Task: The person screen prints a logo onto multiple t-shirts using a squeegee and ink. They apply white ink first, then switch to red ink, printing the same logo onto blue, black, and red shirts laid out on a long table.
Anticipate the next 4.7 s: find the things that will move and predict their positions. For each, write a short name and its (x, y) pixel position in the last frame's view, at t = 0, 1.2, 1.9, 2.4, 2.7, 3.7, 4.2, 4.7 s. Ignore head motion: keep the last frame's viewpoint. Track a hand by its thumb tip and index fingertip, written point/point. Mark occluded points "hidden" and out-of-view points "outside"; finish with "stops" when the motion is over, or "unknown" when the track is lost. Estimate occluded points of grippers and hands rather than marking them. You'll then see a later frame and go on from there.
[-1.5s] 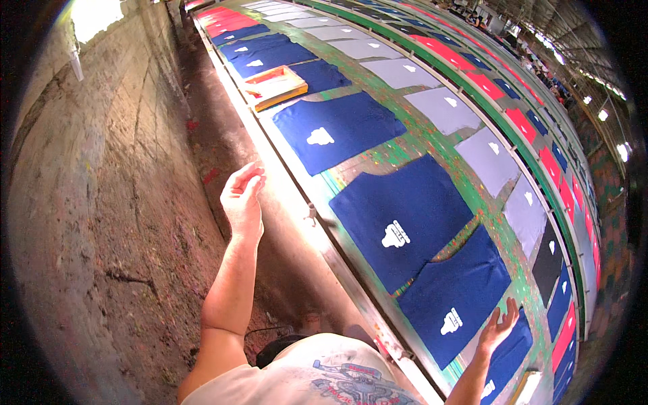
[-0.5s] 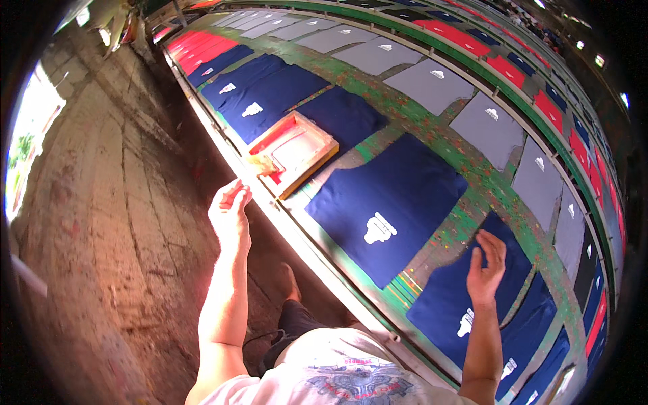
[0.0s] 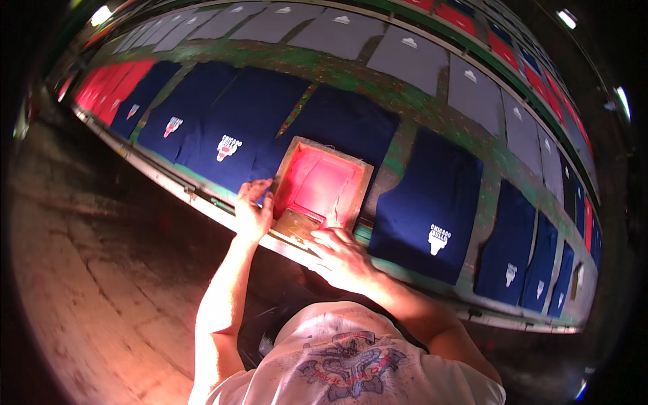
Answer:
wooden screen frame with red ink: (321, 189) (319, 197) (320, 193) (318, 196) (320, 197) (321, 171) (413, 226) (425, 242)
wooden squeegee: (297, 226) (330, 171) (297, 225) (301, 221) stops
left hand: (268, 194)/(269, 180) (279, 190)/(284, 180) (278, 196)/(284, 177) (275, 200)/(280, 180) (276, 199)/(281, 182) (271, 181)/(264, 158) (365, 229)/(372, 216) (383, 249)/(384, 224)
right hand: (313, 262)/(310, 240) (344, 184)/(335, 164) (303, 249)/(305, 223) (336, 142)/(338, 153) (335, 141)/(339, 155) (352, 233)/(360, 212) (438, 273)/(442, 260) (445, 286)/(452, 273)

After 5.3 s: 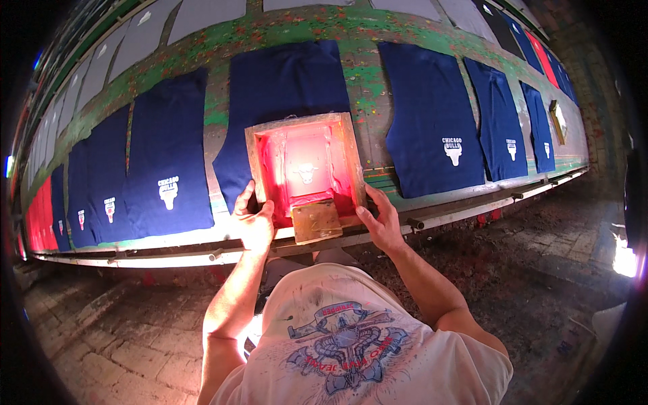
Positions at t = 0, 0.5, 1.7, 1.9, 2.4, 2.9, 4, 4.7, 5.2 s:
wooden squeegee: (316, 221) (316, 221) (310, 182) (306, 144) (323, 165) (318, 203) (315, 206) (313, 196) (446, 198)
left hand: (268, 203)/(252, 181) (268, 201)/(254, 181) (269, 187)/(260, 174) (275, 186)/(268, 168) (273, 187)/(259, 166) (262, 191)/(251, 169) (270, 193)/(260, 170) (269, 192)/(259, 169) (261, 200)/(250, 181)
right hand: (357, 209)/(364, 185) (357, 207)/(364, 184) (331, 190)/(312, 173) (313, 152)/(300, 134) (335, 169)/(321, 164) (333, 221)/(320, 206) (327, 219)/(304, 209) (322, 209)/(304, 195) (320, 217)/(314, 186)

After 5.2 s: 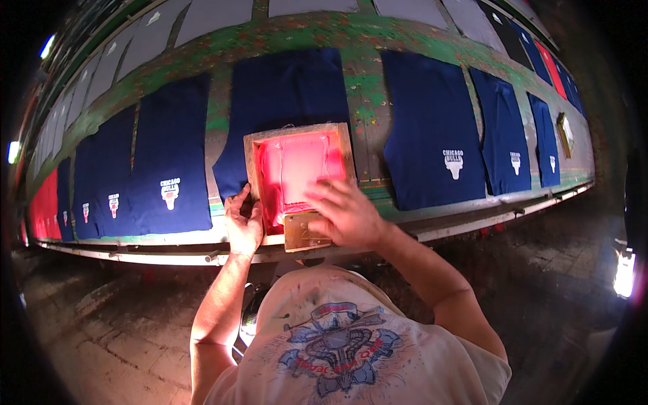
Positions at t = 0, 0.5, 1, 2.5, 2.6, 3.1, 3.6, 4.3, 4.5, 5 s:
wooden screen frame with red ink: (301, 180) (301, 185) (303, 184) (444, 165) (445, 167) (445, 167) (436, 166) (444, 164) (446, 165) (439, 166)
wooden squeegee: (306, 231) (306, 231) (306, 231) (306, 231) (306, 231) (306, 231) (306, 231) (458, 202) (456, 200) (447, 140)
left hand: (259, 205)/(248, 186) (258, 208)/(243, 185) (265, 211)/(254, 193) (412, 192)/(421, 179) (414, 194)/(421, 181) (413, 195)/(417, 184) (409, 196)/(414, 185) (418, 186)/(405, 161) (417, 186)/(405, 163) (412, 185)/(400, 163)
right hand: (313, 226)/(308, 196) (284, 132)/(295, 126) (275, 111)/(295, 119) (477, 198)/(474, 183) (478, 198)/(475, 182) (478, 201)/(477, 182) (471, 219)/(479, 196) (471, 208)/(462, 198) (466, 210)/(457, 197) (457, 150)/(445, 134)

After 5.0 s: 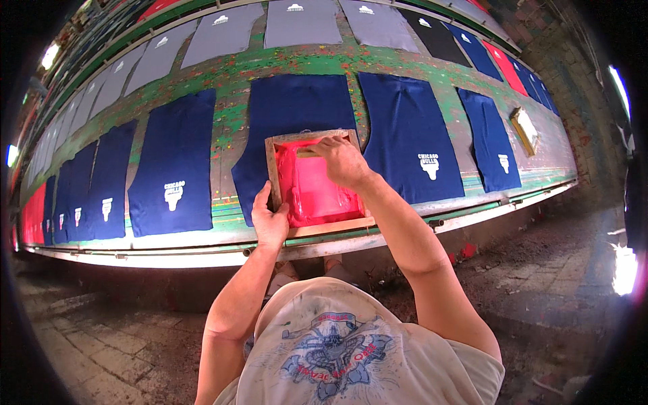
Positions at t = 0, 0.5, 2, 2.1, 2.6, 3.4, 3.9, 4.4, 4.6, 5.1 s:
wooden screen frame with red ink: (318, 182) (312, 183) (318, 189) (318, 189) (313, 179) (424, 170) (425, 173) (414, 173) (414, 174) (422, 172)
wooden squeegee: (313, 152) (323, 210) (326, 224) (326, 224) (326, 224) (326, 224) (326, 224) (326, 224) (417, 213) (434, 194)
left hand: (285, 205)/(269, 183) (275, 201)/(259, 181) (282, 214)/(279, 198) (282, 215)/(279, 199) (273, 208)/(264, 190) (398, 191)/(395, 179) (393, 194)/(392, 184) (389, 194)/(389, 185) (389, 195)/(389, 186) (396, 190)/(394, 168)
right hand: (327, 160)/(309, 145) (339, 212)/(320, 203) (293, 126)/(304, 133) (292, 125)/(305, 132) (375, 118)/(368, 112) (459, 196)/(458, 179) (459, 198)/(457, 179) (462, 211)/(463, 193) (454, 221)/(449, 206) (453, 201)/(443, 187)

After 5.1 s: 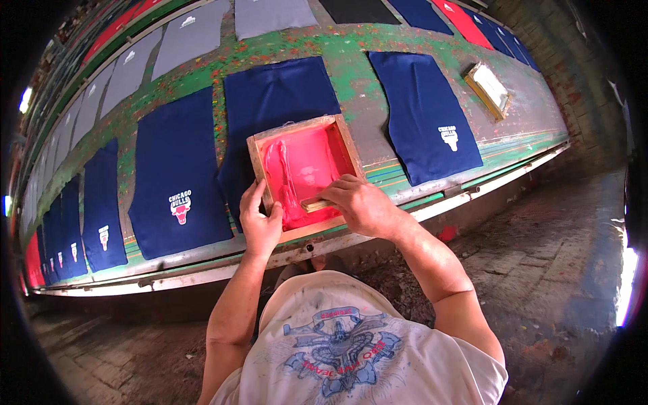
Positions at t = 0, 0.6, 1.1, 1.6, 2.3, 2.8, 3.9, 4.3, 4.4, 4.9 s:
wooden screen frame with red ink: (308, 175) (310, 176) (310, 176) (305, 176) (306, 178) (309, 179) (300, 151) (415, 133) (433, 135) (446, 144)
wooden squeegee: (320, 204) (321, 204) (301, 148) (316, 215) (315, 217) (461, 178) stops
left hand: (276, 204)/(264, 180) (280, 201)/(269, 179) (273, 197)/(266, 181) (268, 197)/(260, 183) (266, 200)/(257, 182) (270, 207)/(263, 182) (260, 192)/(247, 177) (376, 164)/(374, 151) (402, 162)/(404, 151) (423, 166)/(425, 156)
right hand: (341, 212)/(322, 197) (341, 214)/(323, 201) (319, 154)/(297, 141) (336, 216)/(318, 201) (332, 231)/(313, 212) (297, 137)/(296, 120) (385, 155)/(373, 137) (466, 158)/(454, 145) (478, 158)/(466, 147) (485, 164)/(475, 152)

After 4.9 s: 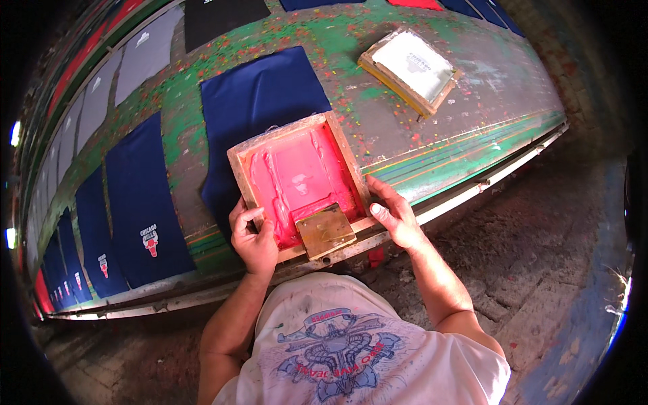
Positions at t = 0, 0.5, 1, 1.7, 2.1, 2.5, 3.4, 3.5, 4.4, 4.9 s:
wooden squeegee: (325, 232) (325, 232) (325, 232) (317, 216) (334, 224) (301, 173) (283, 165) (295, 186) (314, 206) (296, 156)
left hand: (268, 219)/(260, 211) (268, 219)/(261, 212) (267, 219)/(260, 216) (274, 215)/(267, 211) (274, 216)/(256, 189) (254, 211)/(255, 191) stops
right hand: (369, 207)/(370, 179) (368, 208)/(367, 182) (369, 220)/(367, 197) (339, 225)/(318, 211) (358, 240)/(331, 224) (320, 183)/(298, 170) (302, 166)/(280, 164) (313, 187)/(290, 184) (333, 206)/(302, 204) (315, 160)/(288, 157)

